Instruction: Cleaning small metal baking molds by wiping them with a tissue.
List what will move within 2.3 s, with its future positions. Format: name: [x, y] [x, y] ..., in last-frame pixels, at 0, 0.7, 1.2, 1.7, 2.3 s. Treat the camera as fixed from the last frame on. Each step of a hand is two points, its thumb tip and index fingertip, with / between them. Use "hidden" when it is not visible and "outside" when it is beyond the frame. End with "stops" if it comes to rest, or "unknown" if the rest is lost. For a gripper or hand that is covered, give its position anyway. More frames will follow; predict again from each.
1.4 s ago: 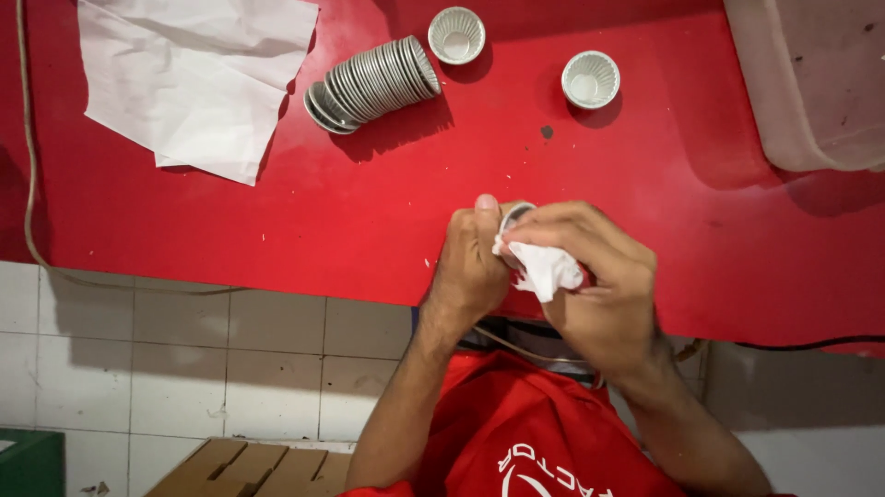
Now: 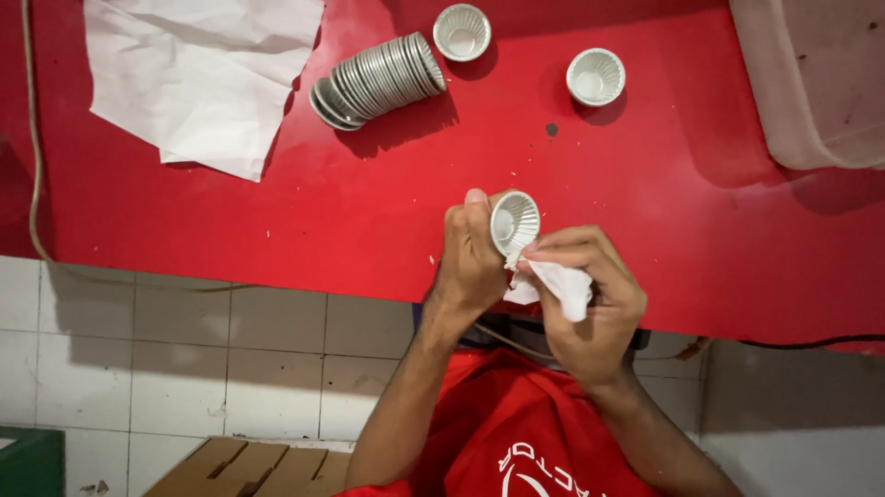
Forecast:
small fluted metal baking mold: [514, 225] [522, 235] [530, 241] [535, 236] [539, 231]
crumpled white tissue: [553, 283] [578, 266] [571, 266] [573, 271] [557, 261]
left hand: [483, 192]/[509, 247] [495, 196]/[515, 256] [508, 196]/[524, 259] [508, 196]/[528, 253] [522, 211]/[521, 252]
right hand: [517, 257]/[525, 255] [540, 241]/[548, 241] [541, 238]/[549, 236] [529, 258]/[531, 246] [542, 258]/[535, 246]

